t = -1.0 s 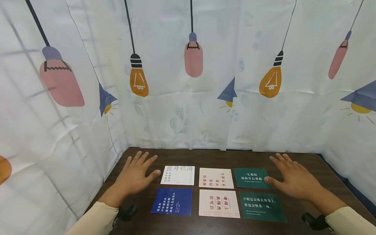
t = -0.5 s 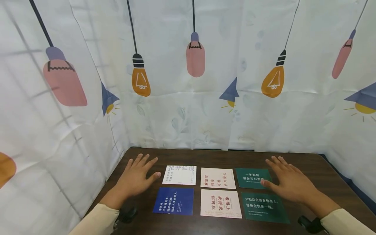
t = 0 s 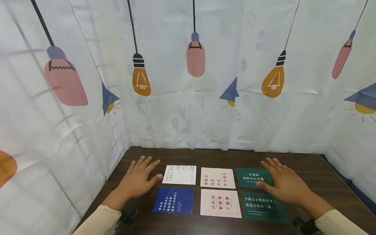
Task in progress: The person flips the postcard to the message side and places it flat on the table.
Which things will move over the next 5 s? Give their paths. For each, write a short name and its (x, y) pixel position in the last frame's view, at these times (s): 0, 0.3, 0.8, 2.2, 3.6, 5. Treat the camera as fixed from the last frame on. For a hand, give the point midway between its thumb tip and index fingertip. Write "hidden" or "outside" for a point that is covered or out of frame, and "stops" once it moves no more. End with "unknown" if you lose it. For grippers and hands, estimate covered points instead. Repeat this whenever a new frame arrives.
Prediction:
right hand: (256, 174) (253, 175) (248, 176) (237, 181) (223, 187) (210, 192)

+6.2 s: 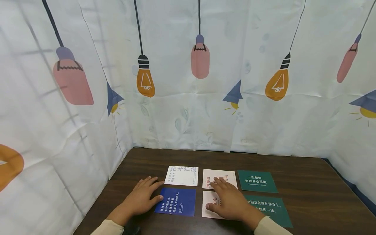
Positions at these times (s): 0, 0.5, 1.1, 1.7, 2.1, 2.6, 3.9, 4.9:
right hand: (203, 197) (199, 197) (194, 198) (190, 199) unknown

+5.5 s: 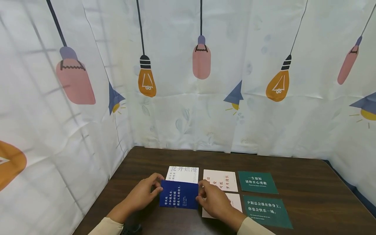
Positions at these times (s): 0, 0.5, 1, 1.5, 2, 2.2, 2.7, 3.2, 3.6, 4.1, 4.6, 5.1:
left hand: (157, 187) (156, 188) (156, 189) (157, 190) (155, 191) (154, 192) (153, 192) (155, 193) (157, 196) (156, 201) (155, 203) (156, 205)
right hand: (191, 195) (192, 199) (193, 199) (193, 197) (192, 197) (192, 197) (192, 198) (192, 199) (191, 200) (189, 203) (187, 205) (186, 206)

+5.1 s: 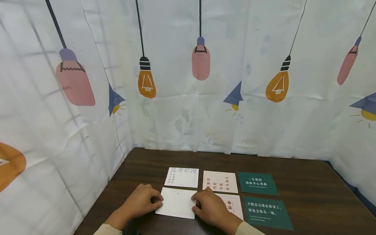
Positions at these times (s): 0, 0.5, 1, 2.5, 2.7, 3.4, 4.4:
left hand: (156, 207) (155, 206) (155, 207) (169, 202) (172, 201) (180, 200) (190, 201)
right hand: (186, 208) (187, 208) (187, 209) (199, 202) (201, 201) (209, 200) (219, 201)

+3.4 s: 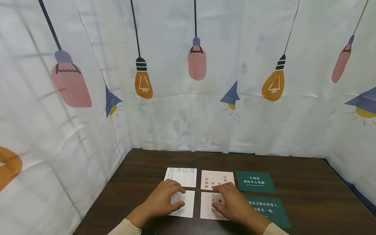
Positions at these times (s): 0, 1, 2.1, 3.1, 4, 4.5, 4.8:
left hand: (178, 200) (188, 201) (193, 202) (196, 202) stops
right hand: (207, 199) (217, 200) (224, 202) (229, 205) stops

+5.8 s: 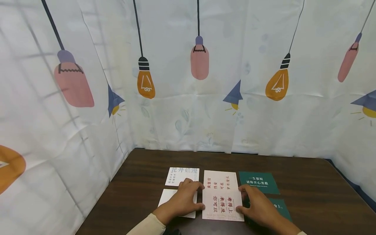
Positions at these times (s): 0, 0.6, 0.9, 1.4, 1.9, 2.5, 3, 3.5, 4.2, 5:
left hand: (199, 200) (200, 198) (199, 196) (197, 199) (197, 201) (197, 199) (197, 200) (196, 201) (196, 202) (198, 208)
right hand: (233, 203) (236, 200) (236, 199) (236, 203) (236, 204) (236, 204) (236, 205) (237, 205) (237, 206) (234, 213)

